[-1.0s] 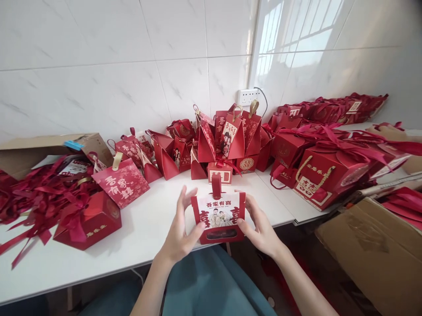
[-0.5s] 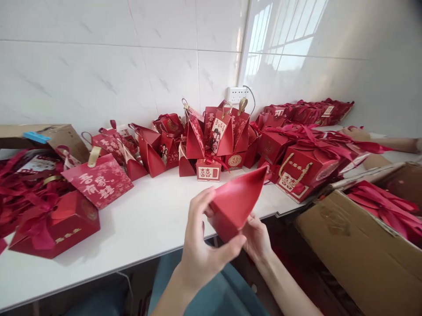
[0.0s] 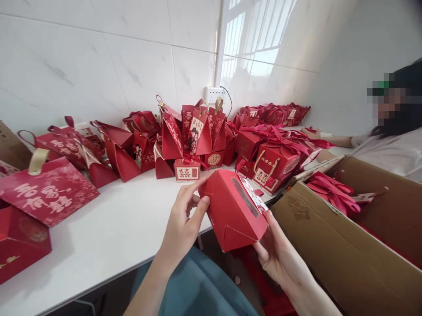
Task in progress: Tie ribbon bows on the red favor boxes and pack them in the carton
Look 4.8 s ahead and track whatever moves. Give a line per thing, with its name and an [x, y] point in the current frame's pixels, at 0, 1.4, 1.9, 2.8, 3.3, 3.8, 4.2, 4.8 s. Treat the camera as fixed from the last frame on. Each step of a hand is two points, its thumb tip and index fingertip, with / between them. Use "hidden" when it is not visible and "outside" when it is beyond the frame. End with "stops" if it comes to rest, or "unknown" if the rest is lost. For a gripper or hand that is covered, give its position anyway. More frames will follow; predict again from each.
square red favor box with ribbon bow: [20, 244] [20, 244] [20, 244] [170, 229] [169, 234] [162, 226] stops
left hand: [207, 196]/[207, 178] [224, 223]/[231, 206] [92, 226]/[80, 211] [156, 266]/[128, 214] [126, 240]/[127, 262] outside outside/[19, 173] [98, 136]/[115, 117]

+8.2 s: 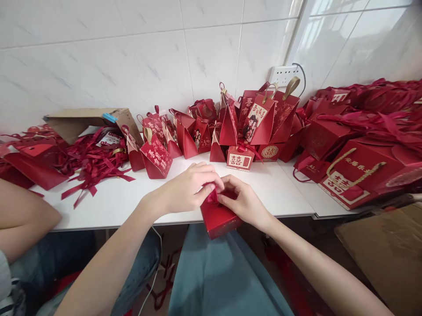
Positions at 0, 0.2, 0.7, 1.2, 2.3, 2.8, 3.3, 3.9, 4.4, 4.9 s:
square red favor box with ribbon bow: [220, 215] [219, 212] [220, 211] [220, 211] [221, 206] [218, 202] [222, 199] stops
left hand: [213, 185]/[221, 193] [216, 183]/[220, 184] [212, 188]/[214, 190] [216, 190]/[216, 195] [212, 181]/[209, 196] [200, 196]/[203, 199] [208, 197]/[210, 198] [208, 196]/[207, 201] [203, 195]/[203, 203] [202, 193]/[201, 202]
right hand: [218, 197]/[216, 192] [218, 198]/[220, 183] [219, 189]/[227, 179] [220, 186]/[223, 183] [225, 190]/[220, 194] [248, 191]/[233, 195] [247, 191]/[241, 193] [231, 186]/[239, 201] [236, 188]/[245, 201] [238, 189]/[248, 200]

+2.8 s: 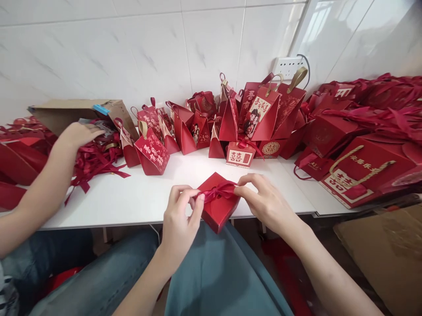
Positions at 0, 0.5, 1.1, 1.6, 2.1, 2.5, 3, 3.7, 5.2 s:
square red favor box with ribbon bow: [217, 201] [222, 197] [221, 198] [220, 199] [220, 199] [221, 199] [198, 193] [213, 194] [224, 186]
left hand: [198, 195]/[201, 198] [207, 196]/[209, 197] [207, 195]/[206, 200] [201, 193]/[201, 202] [200, 192]/[199, 201] [204, 193]/[199, 187] [162, 179]/[165, 176] [176, 190]/[185, 181] [209, 202]/[215, 215]
right hand: [249, 190]/[233, 193] [248, 190]/[241, 192] [231, 185]/[239, 200] [236, 187]/[246, 200] [239, 187]/[249, 199] [250, 187]/[250, 200] [262, 195]/[266, 220] [229, 204]/[233, 226] [245, 201]/[239, 213]

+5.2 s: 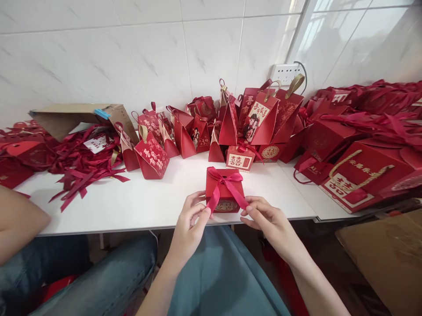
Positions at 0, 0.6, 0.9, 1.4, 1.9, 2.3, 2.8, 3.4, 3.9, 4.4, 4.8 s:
square red favor box with ribbon bow: [224, 190] [224, 193] [225, 194] [225, 197] [222, 197] [222, 200] [221, 200] [222, 204] [224, 205] [226, 207] [227, 203]
left hand: [209, 207]/[215, 220] [223, 236]/[222, 250] [214, 183]/[218, 186] [218, 182]/[220, 180] [205, 178]/[200, 188] [205, 183]/[201, 194] [205, 178]/[200, 184] [201, 192]/[199, 205] [201, 196]/[200, 208] [207, 190]/[202, 203] [233, 218]/[234, 224]
right hand: [246, 206]/[240, 218] [219, 216]/[225, 230] [220, 217]/[235, 231] [230, 229]/[250, 244] [228, 174]/[236, 185] [232, 176]/[242, 190] [231, 179]/[241, 192] [235, 186]/[245, 201] [239, 188]/[248, 203] [232, 229]/[241, 177] [231, 225]/[253, 179]

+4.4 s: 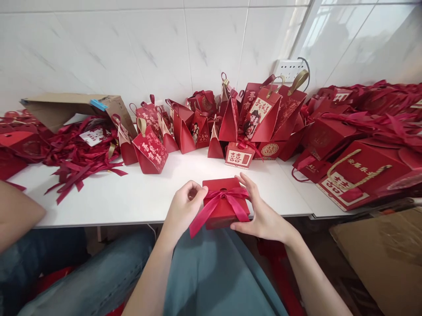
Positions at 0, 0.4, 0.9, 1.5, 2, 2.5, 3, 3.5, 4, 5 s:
square red favor box with ribbon bow: [225, 203] [226, 199] [240, 205] [242, 206] [241, 205] [247, 209] [248, 210] [276, 196] [379, 194] outside
left hand: [207, 185]/[201, 198] [232, 213]/[233, 220] [256, 237]/[257, 246] [256, 235]/[255, 245] [253, 232]/[250, 241] [231, 241]/[232, 250] [248, 249]/[246, 262] [228, 191]/[228, 195] [239, 205]/[253, 193] [244, 205]/[254, 192]
right hand: [230, 224]/[240, 173] [229, 220]/[253, 176] [240, 228]/[277, 185] [242, 229]/[282, 188] [242, 227]/[280, 189] [245, 230]/[290, 189] [249, 228]/[292, 190] [279, 216]/[320, 178] outside/[379, 194] unknown

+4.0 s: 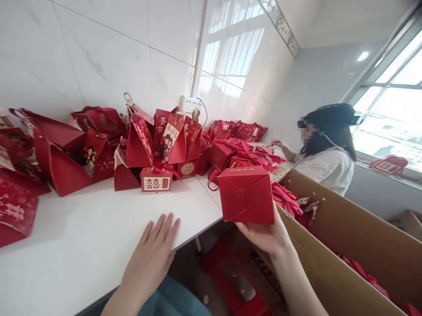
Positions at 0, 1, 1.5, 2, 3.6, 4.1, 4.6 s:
square red favor box with ribbon bow: [247, 195] [334, 203] hidden hidden hidden hidden hidden
left hand: [164, 245]/[179, 222] [169, 243]/[178, 221] [168, 244]/[178, 221] [169, 243]/[179, 220] outside unknown
right hand: [260, 190]/[247, 195] [328, 208]/[363, 193] unknown

